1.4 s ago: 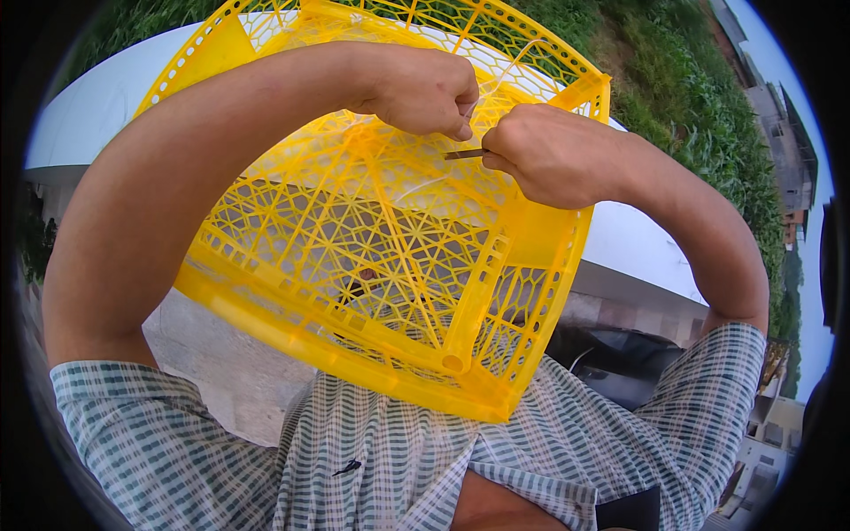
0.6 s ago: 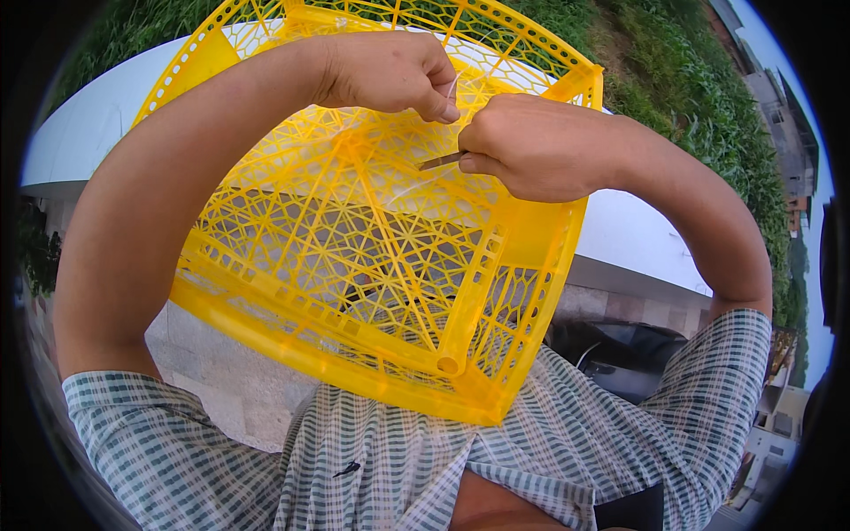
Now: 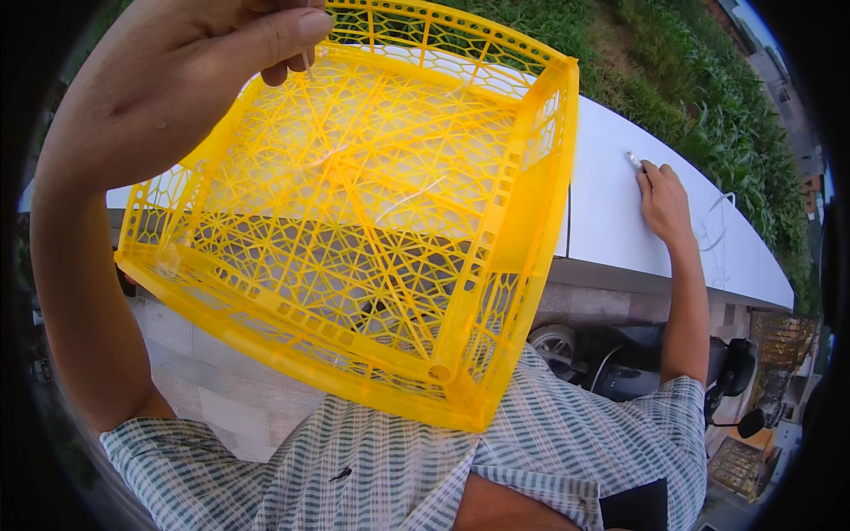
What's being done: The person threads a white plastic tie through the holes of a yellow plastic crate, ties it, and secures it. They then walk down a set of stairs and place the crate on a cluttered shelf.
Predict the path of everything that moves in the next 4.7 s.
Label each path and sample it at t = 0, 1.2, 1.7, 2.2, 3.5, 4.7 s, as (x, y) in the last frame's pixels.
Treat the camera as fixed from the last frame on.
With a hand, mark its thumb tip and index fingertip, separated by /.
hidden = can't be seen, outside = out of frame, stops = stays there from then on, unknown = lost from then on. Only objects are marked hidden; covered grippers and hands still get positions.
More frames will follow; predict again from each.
yellow plastic crate: (356, 196) (363, 195) (352, 207) (347, 198) (330, 210) (327, 213)
small black-handled knife: (639, 167) (662, 201) (662, 201) hidden hidden hidden
short white plastic tie: (308, 64) hidden hidden (357, 141) (232, 197) (243, 189)
left hand: (297, 26)/(278, 36) (276, 243)/(247, 171) (210, 152)/(207, 111) (185, 273)/(202, 238) (234, 252)/(251, 216) (224, 264)/(238, 234)
right hand: (642, 173)/(644, 167) (515, 225)/(527, 206) (509, 219)/(526, 203) (381, 110)/(399, 103) (253, 203)/(253, 188) (272, 201)/(275, 190)

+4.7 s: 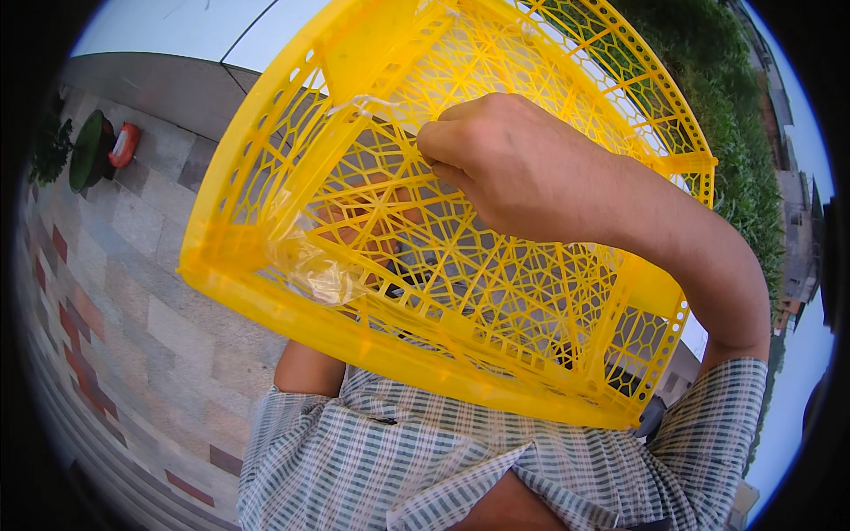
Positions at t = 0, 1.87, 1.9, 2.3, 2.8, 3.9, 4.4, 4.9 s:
yellow plastic crate: (465, 199) (462, 204) (462, 204) (461, 204) (462, 204) (539, 208) stops
short white plastic tie: (409, 135) hidden hidden hidden hidden hidden (416, 154) (409, 144)
left hand: (301, 210)/(333, 175) (315, 196)/(337, 172) (317, 195)/(339, 171) (333, 190)/(353, 170) (356, 188)/(372, 171) (382, 153)/(381, 128) (374, 160)/(375, 156) (353, 169)/(364, 162)
right hand: (453, 175)/(464, 165) (449, 162)/(452, 157) (449, 161)/(452, 157) (432, 186)/(427, 167) (427, 199)/(420, 175) (420, 145)/(406, 141) (456, 146)/(462, 154) (408, 162)/(396, 155)

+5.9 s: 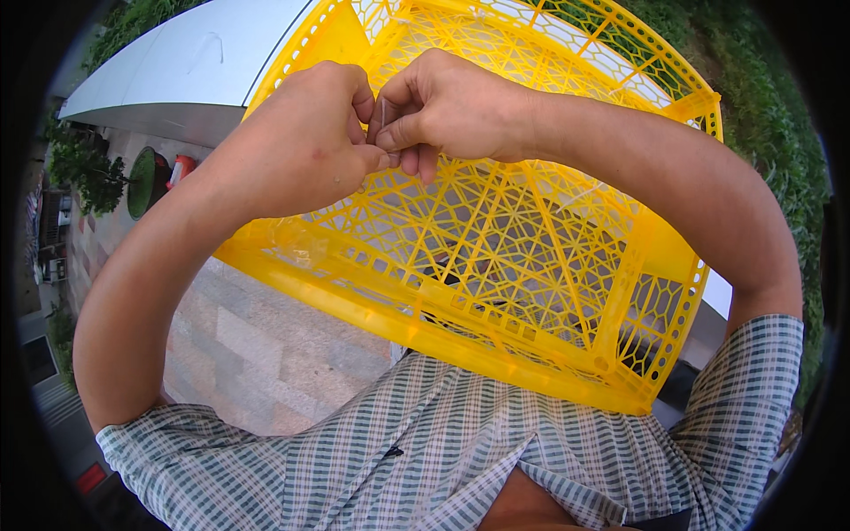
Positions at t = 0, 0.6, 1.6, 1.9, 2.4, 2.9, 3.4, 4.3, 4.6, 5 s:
short white plastic tie: (382, 126) hidden (387, 153) (391, 156) (386, 132) (397, 158) (381, 141) (367, 211) (368, 161) (402, 135)
left hand: (369, 145)/(353, 127) (381, 151)/(376, 146) (382, 148)/(377, 159) (378, 149)/(372, 166) (365, 148)/(359, 146) (327, 208)/(336, 205) (348, 212)/(341, 207) (341, 211)/(358, 210) (352, 158)/(359, 166) (389, 142)/(380, 147)
right hand: (377, 144)/(385, 154) (384, 136)/(393, 135) (396, 171)/(404, 156) (403, 162)/(407, 157) (417, 140)/(409, 133) (450, 152)/(452, 145) (394, 149)/(400, 153) (401, 182)/(370, 187) (393, 183)/(380, 181) (398, 178)/(389, 181)

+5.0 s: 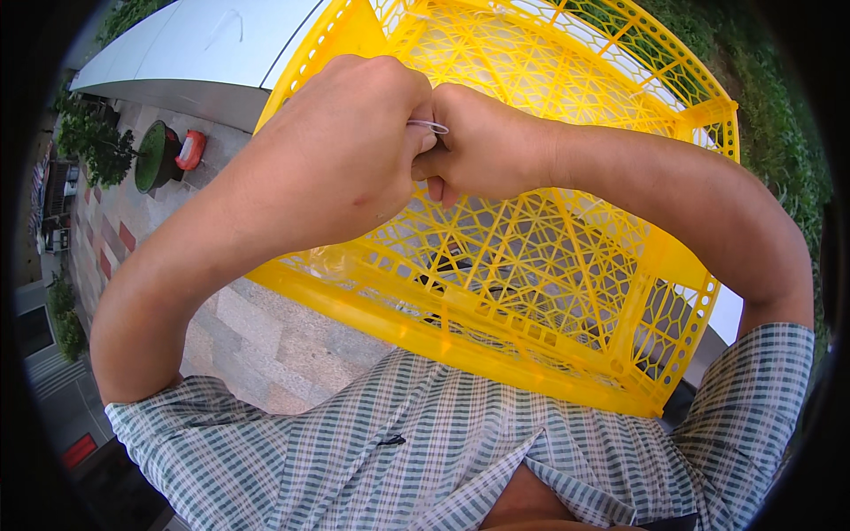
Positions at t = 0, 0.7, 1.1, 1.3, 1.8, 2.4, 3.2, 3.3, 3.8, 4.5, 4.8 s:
short white plastic tie: (426, 127) (438, 126) (432, 126) (424, 135) (415, 150) (418, 160) (403, 169) (403, 170) (403, 182) (417, 171) (414, 160)
left hand: (415, 133)/(404, 137) (404, 154)/(399, 131) (390, 182)/(388, 129) (403, 175)/(393, 144) (397, 167)/(392, 134) (387, 165)/(392, 157) (378, 172)/(367, 167) (379, 175)/(368, 173) (380, 178)/(384, 178) (382, 170)/(375, 172) (373, 165)/(368, 177)
right hand: (419, 171)/(409, 174) (409, 172)/(403, 176) (411, 177)/(410, 183) (414, 186)/(410, 187) (422, 168)/(407, 162) (417, 168)/(398, 159) (400, 178)/(391, 167) (403, 181)/(394, 170) (401, 185)/(394, 162) (405, 176)/(399, 159) (413, 171)/(413, 162)

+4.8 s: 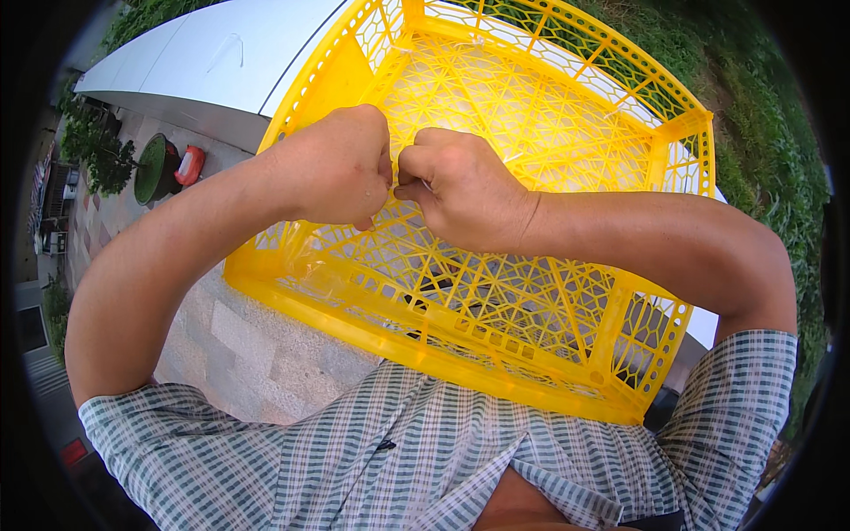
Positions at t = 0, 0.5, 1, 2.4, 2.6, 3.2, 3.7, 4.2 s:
yellow plastic crate: (485, 192) (485, 192) (485, 192) (456, 174) (458, 173) (474, 160) stops
small black-handled knife: hidden hidden hidden (710, 250) (706, 241) (723, 233) (715, 279) (729, 311)
left hand: (367, 188)/(362, 199) (373, 188)/(360, 194) (362, 196)/(366, 183) (412, 269)/(440, 163) (400, 286)/(434, 171) (619, 201)/(675, 184) (695, 274)/(715, 267) (697, 312)/(697, 297)
right hand: (404, 194)/(404, 185) (435, 206)/(435, 195) (467, 240)/(465, 222) (708, 260)/(717, 250) (707, 252)/(712, 247) (723, 242)/(721, 239) (706, 284)/(719, 288) (742, 311)/(744, 294)

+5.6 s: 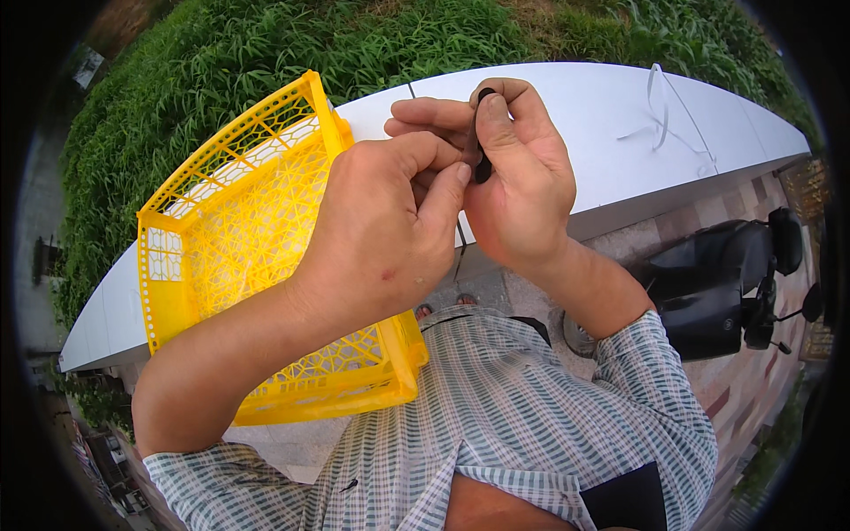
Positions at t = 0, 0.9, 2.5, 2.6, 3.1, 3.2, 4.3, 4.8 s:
yellow plastic crate: (279, 265) (279, 265) (266, 343) (272, 353) (303, 421) (307, 424) (253, 443) (248, 496)
small black-handled knife: (482, 135) (660, 92) hidden hidden hidden hidden hidden hidden
short white plastic tie: hidden hidden hidden hidden (348, 457) (352, 460) (281, 473) hidden
long white plastic strip: (659, 114) (659, 114) (338, 123) (323, 132) (255, 317) (256, 323) (260, 450) (183, 413)
left hand: (454, 175)/(457, 184) (291, 219)/(305, 146) (254, 479)/(236, 456) (265, 482)/(245, 458) (355, 456)/(340, 451) (356, 456)/(342, 452) (288, 470)/(285, 471) (260, 512)/(261, 508)
right hand: (493, 93)/(467, 94) (671, 85)/(652, 83) (249, 206)/(243, 206) (248, 217)/(240, 219) (247, 321)/(257, 324) (246, 327)/(256, 331) (245, 463)/(236, 460) (164, 424)/(172, 420)

